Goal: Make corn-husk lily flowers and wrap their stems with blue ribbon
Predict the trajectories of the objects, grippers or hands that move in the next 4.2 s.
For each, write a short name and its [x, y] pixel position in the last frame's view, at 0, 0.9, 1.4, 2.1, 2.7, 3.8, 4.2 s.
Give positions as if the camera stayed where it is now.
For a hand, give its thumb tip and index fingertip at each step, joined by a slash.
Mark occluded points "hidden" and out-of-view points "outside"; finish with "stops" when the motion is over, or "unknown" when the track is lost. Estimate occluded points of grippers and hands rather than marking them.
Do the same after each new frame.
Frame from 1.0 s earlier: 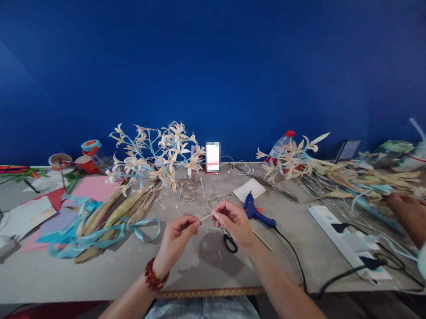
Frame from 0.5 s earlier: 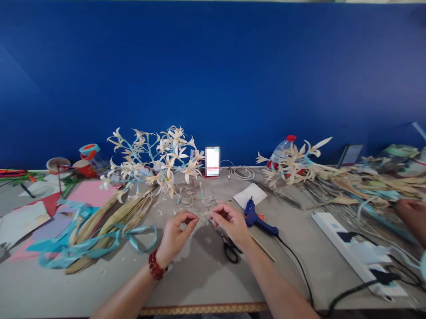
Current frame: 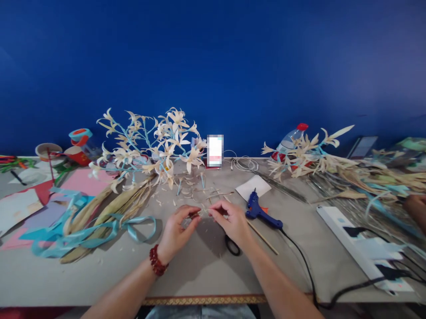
small bunch of thin corn-husk strips: [204, 210] [201, 214] [200, 217] [200, 215] [201, 215] [200, 217] [198, 218]
right hand: [211, 210]/[210, 212] [201, 218]/[201, 221] [203, 221]/[202, 223] [203, 216]/[207, 215] [204, 218]/[201, 218] stops

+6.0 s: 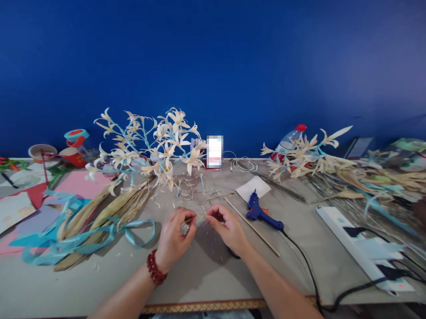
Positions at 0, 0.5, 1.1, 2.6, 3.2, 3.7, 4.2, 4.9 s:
left hand: [193, 222]/[197, 219] [197, 222]/[203, 218] [199, 224]/[201, 216] [199, 219]/[200, 219] [197, 220]/[199, 221] [195, 218]/[197, 221] [197, 220]/[200, 219] [198, 225]/[205, 223]
right hand: [207, 217]/[208, 218] [206, 219]/[204, 218] [206, 218]/[206, 220] [204, 223]/[205, 226] [205, 223]/[205, 225] [206, 223]/[207, 227] [205, 221]/[204, 224] [205, 221]/[203, 225]

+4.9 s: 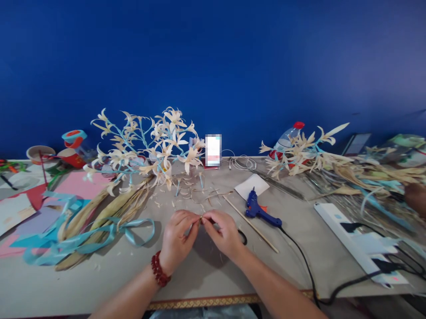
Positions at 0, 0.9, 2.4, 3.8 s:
small bunch of thin corn-husk strips: [201, 219] [201, 221] [197, 218] [195, 212]
left hand: [197, 224]/[203, 222] [201, 223]/[202, 223] [196, 216]/[196, 215] [194, 215]/[194, 215]
right hand: [204, 220]/[202, 224] [205, 225]/[200, 221] [210, 183]/[211, 177] [212, 190]/[212, 186]

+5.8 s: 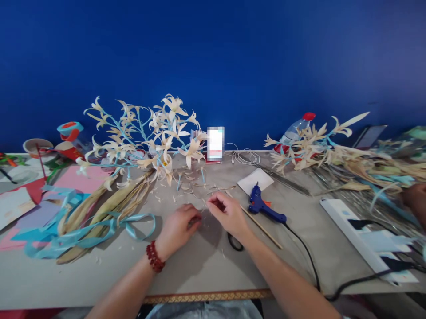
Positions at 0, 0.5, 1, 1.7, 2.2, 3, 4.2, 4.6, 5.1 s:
left hand: [201, 220]/[203, 221] [199, 212]/[201, 212] [194, 205]/[194, 201] [194, 205]/[195, 201] stops
right hand: [210, 204]/[209, 207] [205, 212]/[204, 216] [205, 215]/[204, 219] [204, 215]/[203, 219] [204, 215]/[203, 219] [200, 217]/[200, 221] stops

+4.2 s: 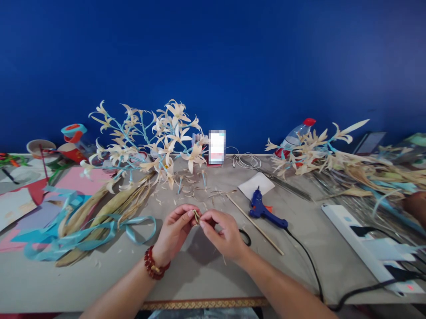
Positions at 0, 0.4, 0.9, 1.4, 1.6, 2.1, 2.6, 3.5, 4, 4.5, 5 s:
small bunch of thin corn-husk strips: [196, 215] [197, 216] [196, 216] [196, 216] [197, 216] [198, 216] [197, 217] [196, 220] [196, 225] [196, 226] [200, 218]
left hand: [194, 212]/[196, 210] [194, 212]/[196, 209] [193, 212]/[194, 208] [193, 212]/[195, 209] [194, 212]/[195, 209] [194, 213]/[195, 211] [195, 214]/[195, 213] [195, 217]/[195, 217] [196, 219]/[195, 219] [197, 220]/[195, 220] [199, 221]/[200, 219]
right hand: [203, 222]/[201, 226] [202, 222]/[200, 226] [202, 221]/[200, 226] [201, 220]/[200, 226] [202, 220]/[201, 226] [202, 220]/[202, 226] [203, 220]/[202, 226] [199, 224]/[201, 229] [199, 226]/[201, 232] [199, 226]/[200, 231] [203, 221]/[200, 217]

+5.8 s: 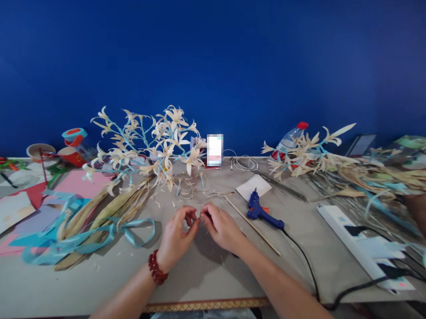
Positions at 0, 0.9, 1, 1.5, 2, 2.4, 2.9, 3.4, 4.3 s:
small bunch of thin corn-husk strips: [198, 218] [198, 225] [198, 225] [197, 227] [202, 218] [200, 217] [199, 216] [199, 217] [202, 226]
left hand: [198, 222]/[197, 212] [199, 218]/[200, 223] [199, 218]/[198, 223] [200, 220]/[199, 222] [201, 221]/[202, 223] [198, 223]/[201, 224] [198, 223]/[200, 224] [200, 221]/[200, 226] [200, 223]/[205, 227]

